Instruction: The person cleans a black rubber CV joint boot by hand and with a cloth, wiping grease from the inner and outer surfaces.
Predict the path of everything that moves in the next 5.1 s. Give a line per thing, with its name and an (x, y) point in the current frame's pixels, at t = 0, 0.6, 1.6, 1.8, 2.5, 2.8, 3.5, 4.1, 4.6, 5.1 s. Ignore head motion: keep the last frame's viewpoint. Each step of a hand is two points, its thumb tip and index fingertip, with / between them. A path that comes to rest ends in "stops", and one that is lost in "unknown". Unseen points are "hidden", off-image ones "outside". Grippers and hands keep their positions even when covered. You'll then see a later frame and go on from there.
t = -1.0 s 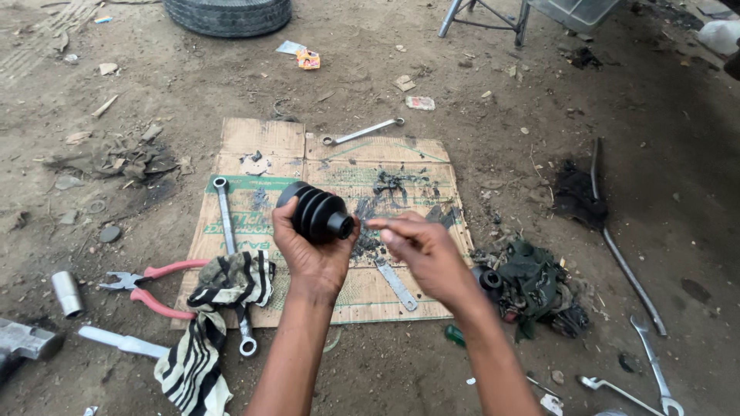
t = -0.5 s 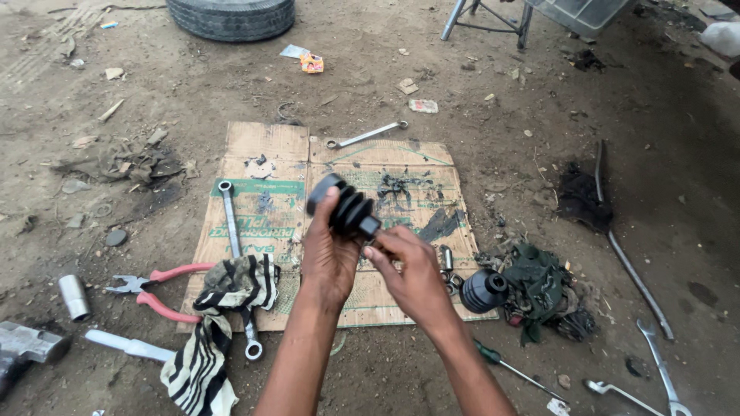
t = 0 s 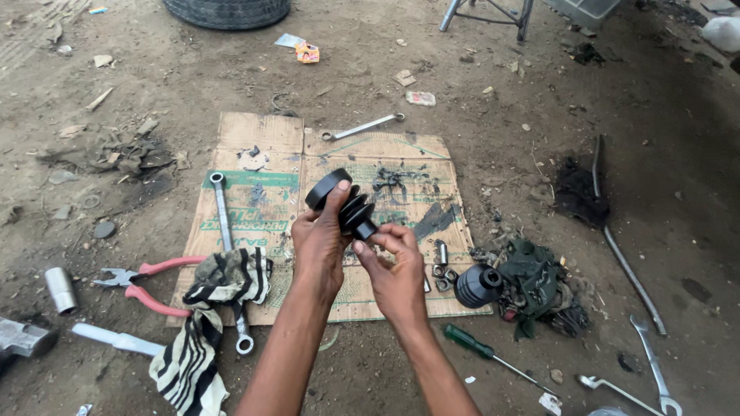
black rubber CV joint boot: (342, 205) (346, 213) (343, 213) (345, 216) (342, 218) (338, 220) (337, 218) (353, 214) (335, 220) (330, 217)
left hand: (345, 188)/(346, 196) (349, 197)/(352, 198) (348, 189)/(348, 189) (338, 195)/(348, 194) (352, 198)/(348, 197) (338, 201)/(340, 200) (337, 207)/(337, 199) (350, 192)/(354, 196) (324, 190)/(328, 196) (317, 189)/(320, 193)
right hand: (358, 249)/(361, 242) (355, 263)/(359, 244) (370, 270)/(364, 249) (367, 271)/(360, 249) (368, 276)/(363, 255) (372, 279)/(360, 251) (366, 277)/(363, 240) (368, 273)/(373, 234) (381, 268)/(392, 229) (360, 273)/(366, 235)

